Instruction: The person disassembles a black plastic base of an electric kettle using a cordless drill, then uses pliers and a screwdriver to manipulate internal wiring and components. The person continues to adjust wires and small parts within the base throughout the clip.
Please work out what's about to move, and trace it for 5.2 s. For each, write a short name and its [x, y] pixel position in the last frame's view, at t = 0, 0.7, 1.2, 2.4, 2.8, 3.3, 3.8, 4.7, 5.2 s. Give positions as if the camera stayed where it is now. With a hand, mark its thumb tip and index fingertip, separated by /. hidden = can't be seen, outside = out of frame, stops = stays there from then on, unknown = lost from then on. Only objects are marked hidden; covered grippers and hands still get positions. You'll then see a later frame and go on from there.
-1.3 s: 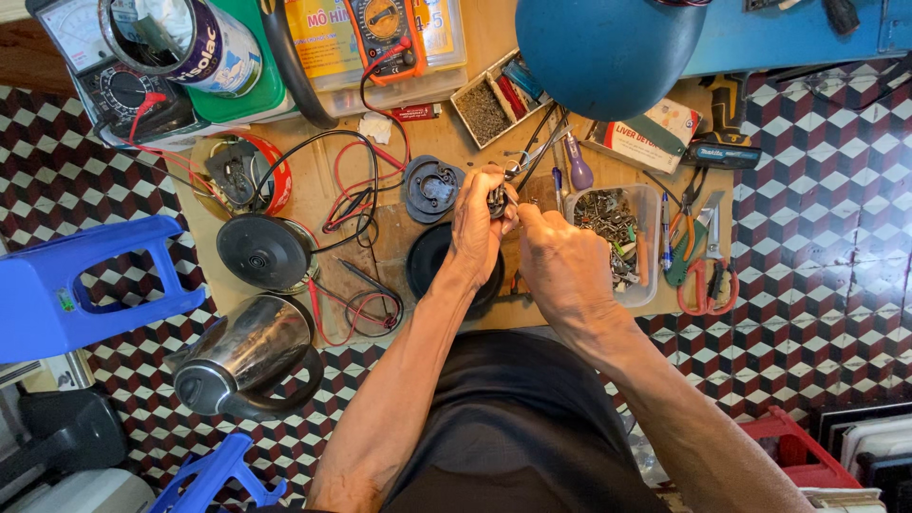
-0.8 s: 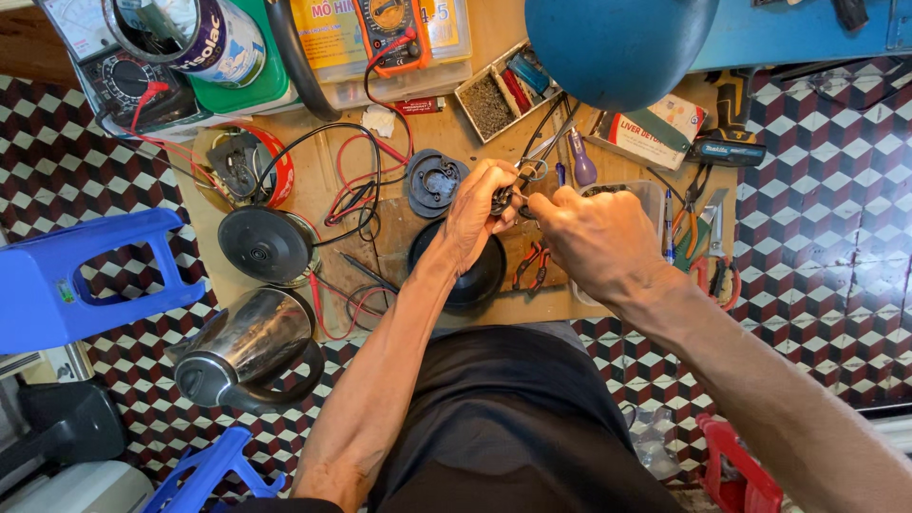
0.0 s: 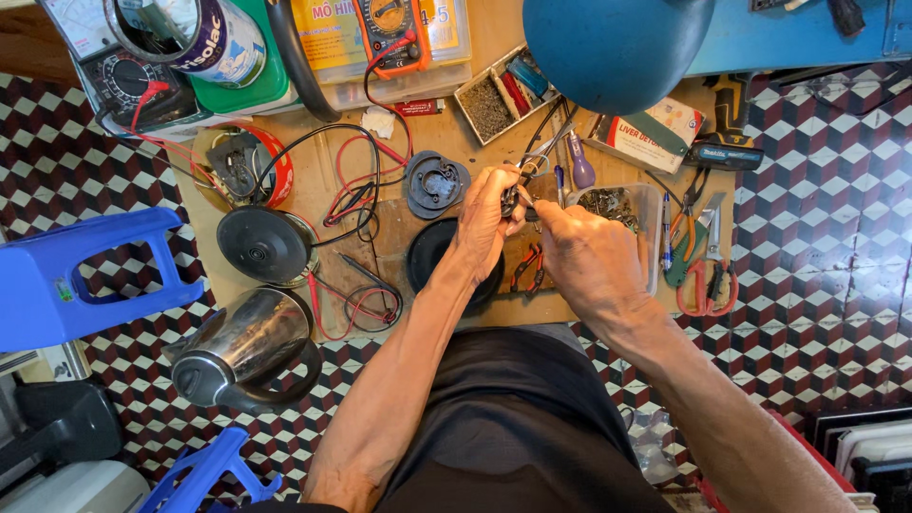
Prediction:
small black kettle connector: [509, 202] [511, 205] [510, 199] [521, 186] [518, 186] [517, 185] [518, 185] [520, 184] [525, 189]
looped gray wire: hidden hidden hidden [618, 169] [639, 172] [639, 176] [635, 183] [622, 187] [617, 205]
left hand: [510, 175]/[518, 176] [506, 179]/[512, 177] [508, 171]/[516, 170] [526, 154]/[534, 166] [523, 154]/[530, 170] [520, 152]/[531, 167] [523, 151]/[537, 159] stops
right hand: [547, 225]/[541, 214] [544, 229]/[536, 212] [546, 213]/[538, 201] [557, 172]/[560, 163] [555, 172]/[561, 163] [555, 175]/[558, 166] stops

